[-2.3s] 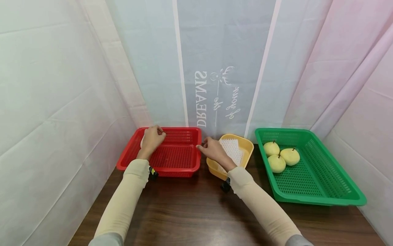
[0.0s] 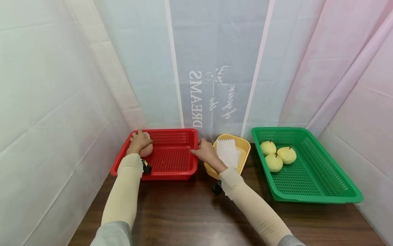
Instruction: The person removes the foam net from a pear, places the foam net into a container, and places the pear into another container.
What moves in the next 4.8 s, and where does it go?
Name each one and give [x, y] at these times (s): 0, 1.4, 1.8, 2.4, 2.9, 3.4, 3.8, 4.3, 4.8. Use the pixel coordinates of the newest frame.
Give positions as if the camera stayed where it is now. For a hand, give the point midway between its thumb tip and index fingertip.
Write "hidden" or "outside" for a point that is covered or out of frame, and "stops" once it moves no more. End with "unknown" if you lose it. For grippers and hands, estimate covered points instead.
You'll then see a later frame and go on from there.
yellow pear: [146, 149] [147, 149] [147, 149] [149, 148] [152, 146] [156, 144] [158, 144] [162, 144] [168, 144]
white foam net: [147, 146] [148, 146] [149, 146] [150, 144] [153, 142] [157, 140] [159, 140] [163, 139] [168, 141]
left hand: [148, 136] [148, 145] [148, 143] [153, 145] [156, 144] [161, 143] [163, 141] [167, 142] [172, 143]

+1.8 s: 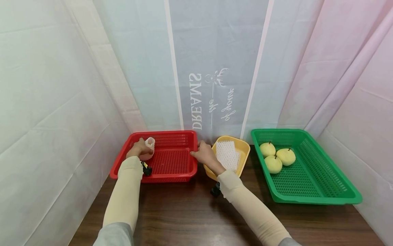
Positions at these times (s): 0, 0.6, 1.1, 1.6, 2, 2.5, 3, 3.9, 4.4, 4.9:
yellow pear: [147, 151] [148, 150] [151, 148] [156, 146] [158, 145] [162, 145] [168, 145] [177, 147] [182, 149] [187, 150]
white foam net: [149, 148] [150, 145] [153, 144] [157, 141] [159, 141] [163, 141] [168, 143] [177, 144] [182, 146] [187, 148]
left hand: [147, 145] [152, 146] [156, 146] [161, 145] [162, 143] [166, 144] [172, 145] [181, 147] [187, 148] [192, 150]

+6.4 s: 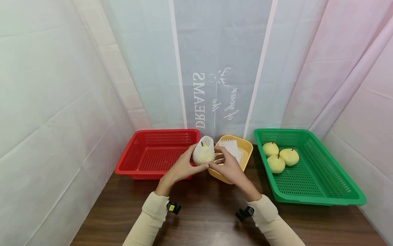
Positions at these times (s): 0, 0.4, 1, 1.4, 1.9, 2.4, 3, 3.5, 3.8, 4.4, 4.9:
yellow pear: [203, 153] [207, 155] [210, 159] [212, 162] [214, 169] [218, 178] [218, 186] [217, 189] stops
white foam net: [203, 152] [207, 153] [210, 157] [212, 161] [214, 168] [218, 178] [217, 186] [216, 191] stops
left hand: [208, 155] [209, 158] [213, 162] [214, 165] [217, 173] [220, 181] [221, 190] [219, 194] [219, 195] [222, 194] [222, 192]
right hand: [213, 157] [215, 158] [219, 162] [221, 166] [223, 174] [227, 182] [225, 189] [223, 194] [223, 194] [223, 194] [227, 188]

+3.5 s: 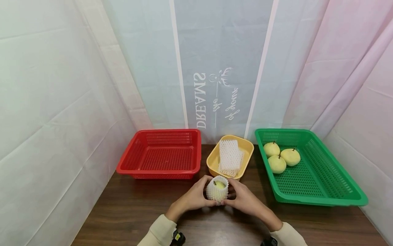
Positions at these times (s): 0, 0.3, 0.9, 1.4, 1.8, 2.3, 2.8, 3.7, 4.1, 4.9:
right hand: [224, 194] [223, 193] [224, 193] [228, 188] [227, 181] [219, 187] [222, 189] [217, 193] [220, 196] [221, 198]

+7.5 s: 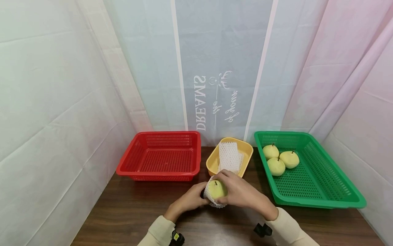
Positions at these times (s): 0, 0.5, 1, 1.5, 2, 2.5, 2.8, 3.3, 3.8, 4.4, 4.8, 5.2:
yellow pear: [216, 190] [215, 187] [216, 183] [217, 180] [221, 176] [224, 171] [226, 168] [231, 165] [237, 162] [242, 160] [245, 157] [250, 155]
white foam net: [210, 195] [211, 197] [212, 197] [211, 194] [212, 190] [212, 186] [212, 183] [213, 179] [216, 177] [220, 172] [223, 168] [226, 164]
left hand: [216, 196] [215, 195] [217, 194] [214, 194] [213, 192] [213, 188] [212, 186] [213, 184] [216, 182] [221, 174] [222, 170] [225, 167]
right hand: [218, 194] [217, 191] [217, 185] [218, 181] [222, 177] [226, 171] [228, 167] [233, 164] [239, 161] [244, 158] [248, 156] [252, 154]

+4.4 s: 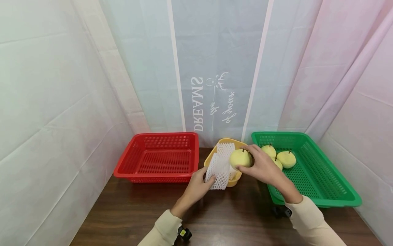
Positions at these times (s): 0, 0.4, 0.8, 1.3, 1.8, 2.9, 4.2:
yellow pear: [240, 160] [243, 158] [248, 156] [253, 154] [260, 152] [271, 150] [288, 156]
white foam net: [218, 172] [221, 168] [224, 165] [227, 162] [229, 159] [231, 157] [235, 156]
left hand: [219, 174] [220, 171] [223, 167] [226, 163] [228, 161] [231, 161] [234, 161]
right hand: [242, 158] [245, 156] [250, 154] [256, 152] [262, 149] [275, 147] [296, 152]

